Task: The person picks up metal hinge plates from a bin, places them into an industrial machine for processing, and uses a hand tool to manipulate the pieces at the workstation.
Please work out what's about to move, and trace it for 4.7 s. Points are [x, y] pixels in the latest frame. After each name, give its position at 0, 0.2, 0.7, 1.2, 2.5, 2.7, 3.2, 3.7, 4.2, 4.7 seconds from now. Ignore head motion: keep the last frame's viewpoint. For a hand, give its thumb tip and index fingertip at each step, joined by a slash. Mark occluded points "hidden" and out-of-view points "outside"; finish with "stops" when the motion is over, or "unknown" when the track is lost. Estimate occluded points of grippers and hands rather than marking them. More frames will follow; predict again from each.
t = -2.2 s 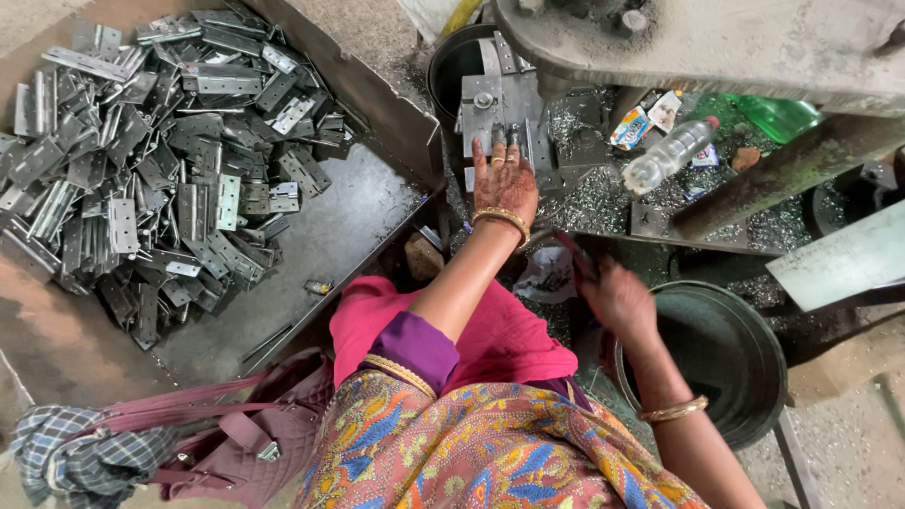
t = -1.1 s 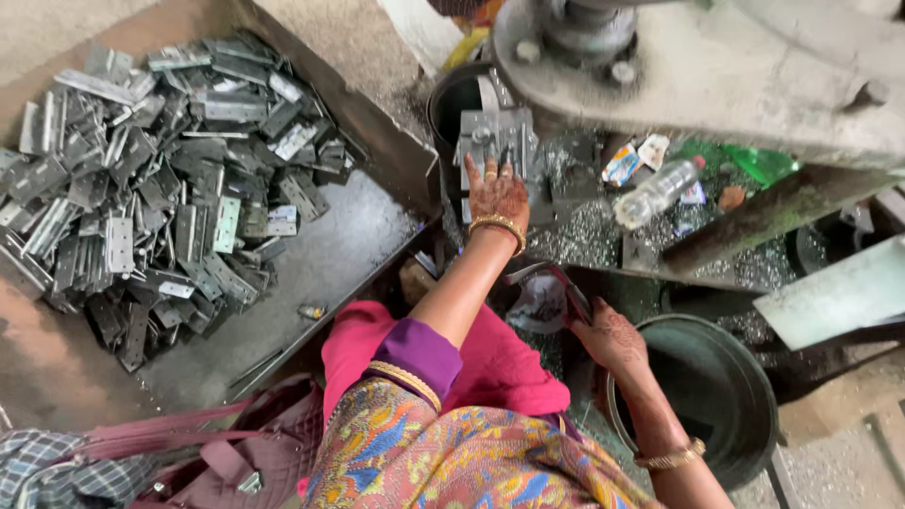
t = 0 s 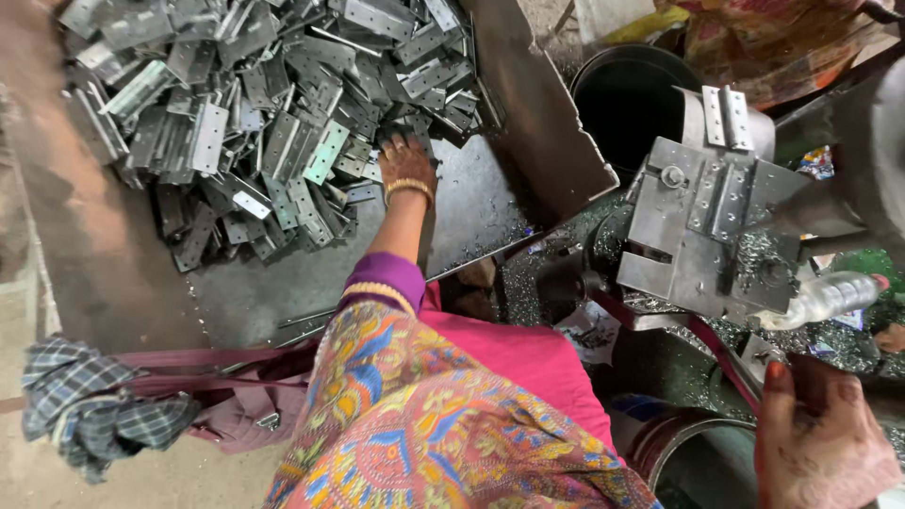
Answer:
dark red machine lever handle: [711, 344] [711, 349] [713, 355] [714, 341] [719, 353] [724, 357] [733, 353] [745, 353] [719, 352] [708, 324]
steel hinge: [410, 131] [429, 148] [470, 229] [470, 229] [478, 233] [476, 243] [438, 220] [737, 266] [711, 264] [710, 248]
steel hinge: hidden hidden [436, 175] [435, 207] [431, 219] stops
left hand: [426, 160]/[407, 132] [451, 185]/[429, 152] [466, 204]/[444, 165] [449, 237]/[437, 197] [465, 235]/[478, 214] [462, 234]/[469, 202] [423, 220]/[419, 187] [690, 271]/[699, 265] [694, 287]/[681, 261] [705, 289]/[689, 258]
right hand: [781, 381]/[799, 389] [786, 388]/[792, 394] [781, 387]/[792, 391] [772, 369]/[786, 380] [758, 373]/[784, 359] [759, 379]/[782, 370] [756, 379]/[777, 372] [775, 375]/[793, 368] [744, 381]/[771, 368] [723, 363]/[741, 354]

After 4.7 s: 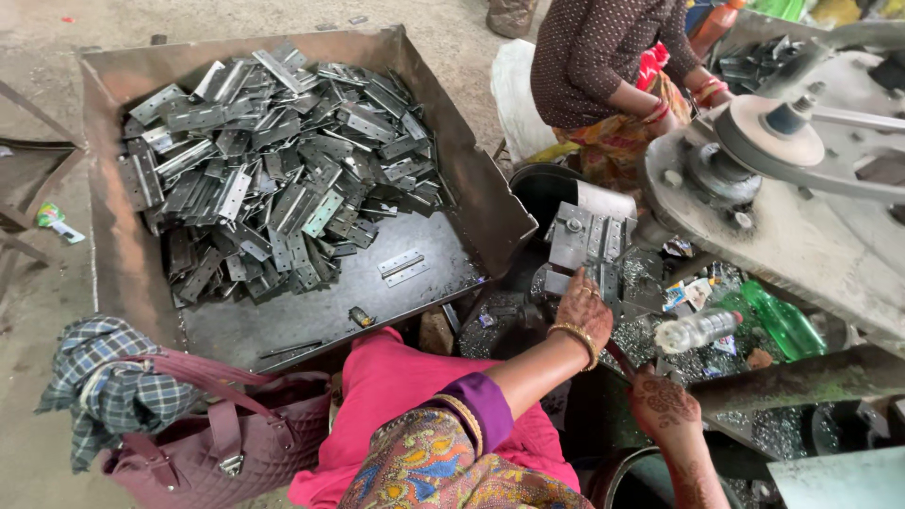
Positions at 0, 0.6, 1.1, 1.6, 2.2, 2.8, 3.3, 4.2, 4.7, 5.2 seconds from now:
dark red machine lever handle: [618, 355] [610, 355] [600, 344] [593, 362] [589, 391] [595, 375] [599, 364] [601, 343] [591, 380] [594, 361]
steel hinge: [598, 280] [592, 280] [586, 268] [586, 270] [588, 253] [591, 248] [596, 232] [589, 276] [583, 261] [588, 250]
left hand: [605, 315]/[593, 300] [598, 308]/[585, 290] [588, 292]/[578, 276] [587, 294]/[578, 279] [585, 283]/[580, 266] [582, 282]/[573, 273] [594, 275]/[581, 257] [586, 312]/[581, 287] [582, 291]/[575, 283] [581, 276]/[573, 268]
right hand: [633, 382]/[646, 378] [618, 394]/[638, 386] [611, 381]/[629, 378] [596, 397]/[615, 402] [586, 415]/[602, 422] [593, 400]/[612, 405] [603, 393]/[622, 392] [613, 363]/[629, 360] [586, 400]/[604, 407] [596, 398]/[610, 380]

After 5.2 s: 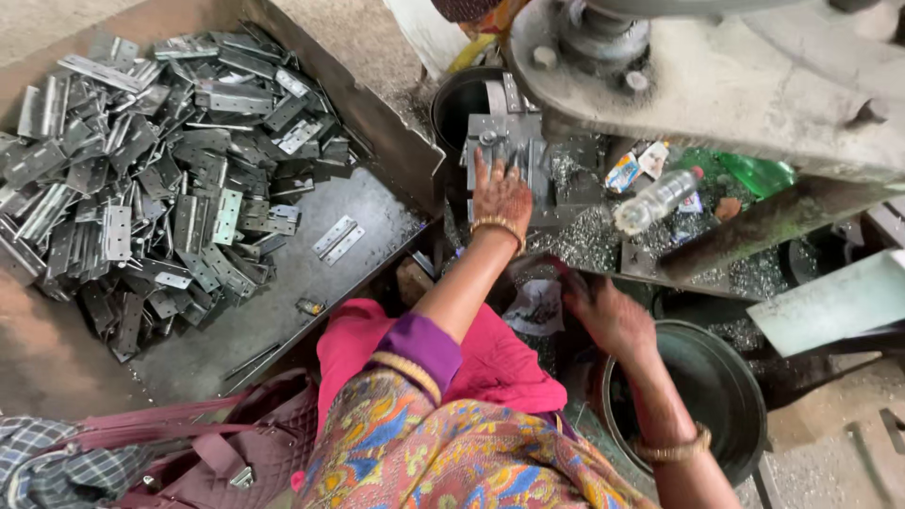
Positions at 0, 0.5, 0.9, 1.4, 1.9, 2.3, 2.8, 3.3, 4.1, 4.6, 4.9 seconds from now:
dark red machine lever handle: [561, 270] [561, 260] [571, 282] [562, 265] [565, 262] [573, 259] [568, 264] [575, 293] [590, 269] [610, 261] [614, 253]
steel hinge: [515, 157] [519, 141] [535, 147] stops
steel hinge: [338, 239] [338, 239] [338, 239] [342, 250] [370, 266] [437, 230] [539, 202] [532, 185] [498, 217] [498, 215] [482, 219]
left hand: [520, 186]/[512, 179] [524, 185]/[517, 172] [500, 190]/[500, 164] [366, 263]/[336, 242] [364, 275]/[361, 262] [421, 236]/[427, 217] [539, 230]/[531, 221] [536, 216]/[528, 199] [552, 231]/[544, 208] [568, 225]/[561, 211] [552, 239]/[552, 229]
right hand: [570, 308]/[584, 283] [572, 293]/[603, 285] [588, 309]/[614, 296] [589, 254]/[610, 250] [583, 258]/[604, 252] [594, 257]/[611, 254] [577, 274]/[597, 260] [574, 323]/[596, 316] [609, 291]/[632, 283] [625, 285]/[640, 274] [625, 278]/[640, 266]

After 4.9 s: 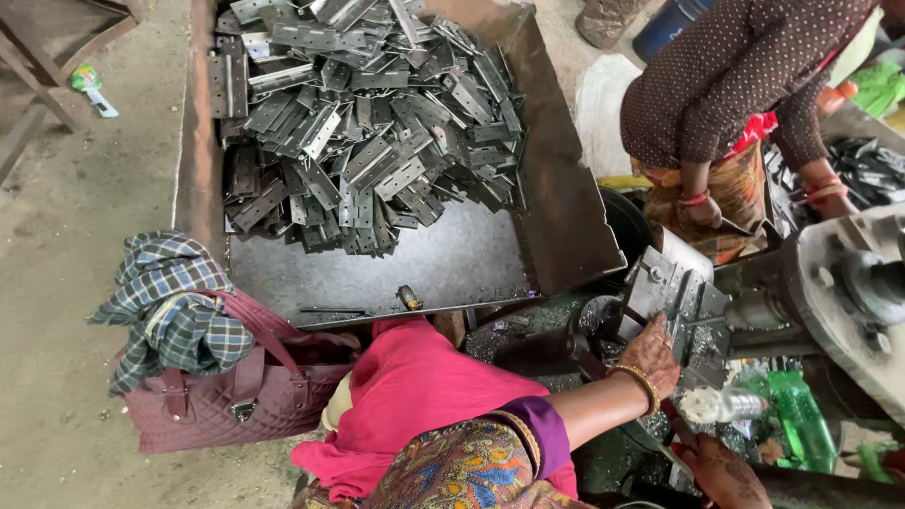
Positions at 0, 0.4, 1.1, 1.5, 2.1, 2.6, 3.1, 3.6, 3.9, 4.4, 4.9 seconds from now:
dark red machine lever handle: [673, 417] [660, 422] [645, 403] [629, 419] [634, 408] [672, 424] [689, 418] [675, 409] [657, 408] [638, 407] [624, 415]
steel hinge: [683, 341] [667, 341] [671, 322] [666, 301] [673, 291] [659, 312] [678, 318] [654, 310] [660, 316] [664, 313] [656, 308]
left hand: [659, 378]/[656, 368] [661, 377]/[653, 360] [662, 343]/[649, 328] [659, 324]/[647, 310] [667, 319]/[654, 303] [636, 343]/[634, 324] [668, 343]/[665, 333] [644, 339]/[640, 317] [649, 340]/[638, 326] [650, 342]/[644, 324] [645, 337]/[635, 320]
right hand: [675, 445]/[685, 441] [663, 452]/[674, 468] [641, 444]/[665, 435] [624, 452]/[635, 454] [631, 447]/[643, 454] [679, 442]/[694, 435] [698, 432]/[706, 427] [683, 428]/[696, 422] [657, 430]/[668, 429] [630, 437]/[642, 442] [617, 445]/[628, 450]

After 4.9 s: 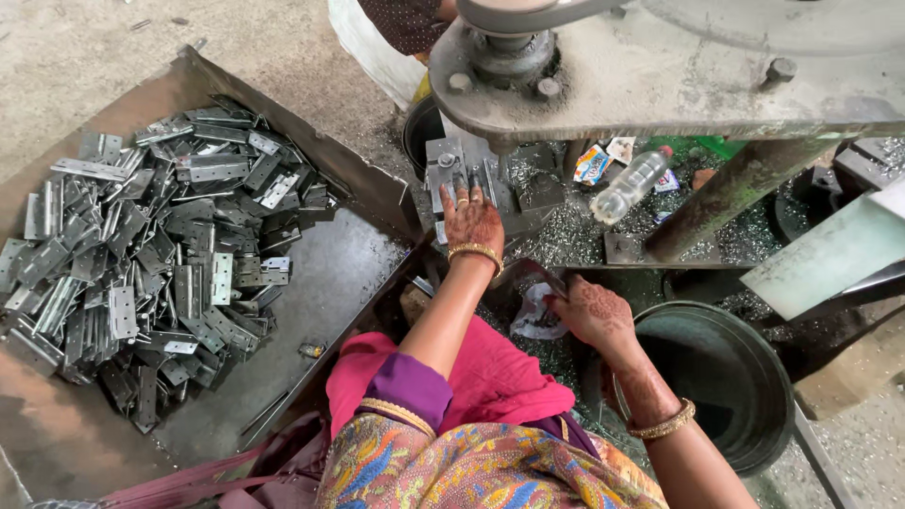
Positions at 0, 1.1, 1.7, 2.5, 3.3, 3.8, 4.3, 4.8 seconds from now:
dark red machine lever handle: [544, 276] [555, 279] [551, 264] [540, 248] [545, 250] [558, 253] [545, 263] [559, 259]
steel hinge: [475, 180] [476, 154] [477, 150] [466, 104] hidden hidden hidden hidden
steel hinge: hidden hidden hidden hidden hidden hidden [375, 268] [336, 245]
left hand: [491, 209]/[482, 198] [489, 194]/[484, 174] [492, 191]/[487, 181] [468, 204]/[455, 172] [268, 285]/[212, 274] [272, 295]/[256, 274] [363, 280]/[359, 271] [336, 260]/[332, 247]
right hand: [554, 306]/[575, 297] [561, 309]/[580, 300] [561, 299]/[581, 289] [563, 251]/[570, 245] [615, 272]/[612, 267] [621, 277]/[616, 271] [598, 274]/[599, 272] [599, 274]/[601, 278]

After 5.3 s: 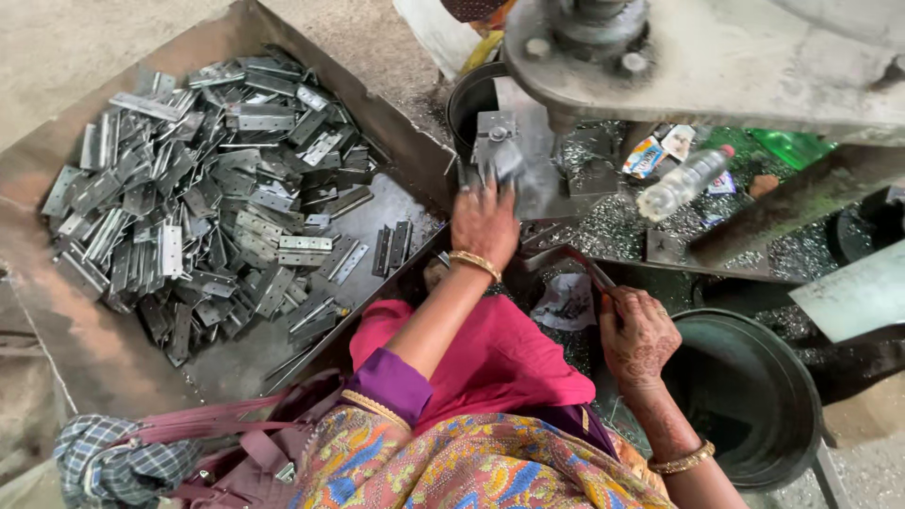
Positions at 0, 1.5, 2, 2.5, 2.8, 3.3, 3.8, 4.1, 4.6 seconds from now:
dark red machine lever handle: [587, 266] [580, 276] [582, 279] [580, 295] [582, 275] [589, 282] [573, 255] stops
steel hinge: [502, 167] [514, 176] [512, 172] [505, 155] [512, 151] [515, 139] [548, 219] [556, 164] [556, 192]
left hand: [505, 201]/[505, 171] [536, 209]/[520, 192] [527, 198]/[515, 190] [523, 189]/[516, 177] [526, 175]/[514, 159] [527, 174]/[519, 153] [530, 237]/[535, 221] [562, 184]/[565, 169] [548, 232]/[554, 211]
right hand: [607, 295]/[612, 293] [584, 306]/[603, 287] [587, 313]/[606, 302] [580, 323]/[600, 317] [592, 302]/[613, 300] [594, 320]/[612, 309] [585, 269]/[599, 255] [580, 268]/[596, 252] [578, 267]/[593, 255]

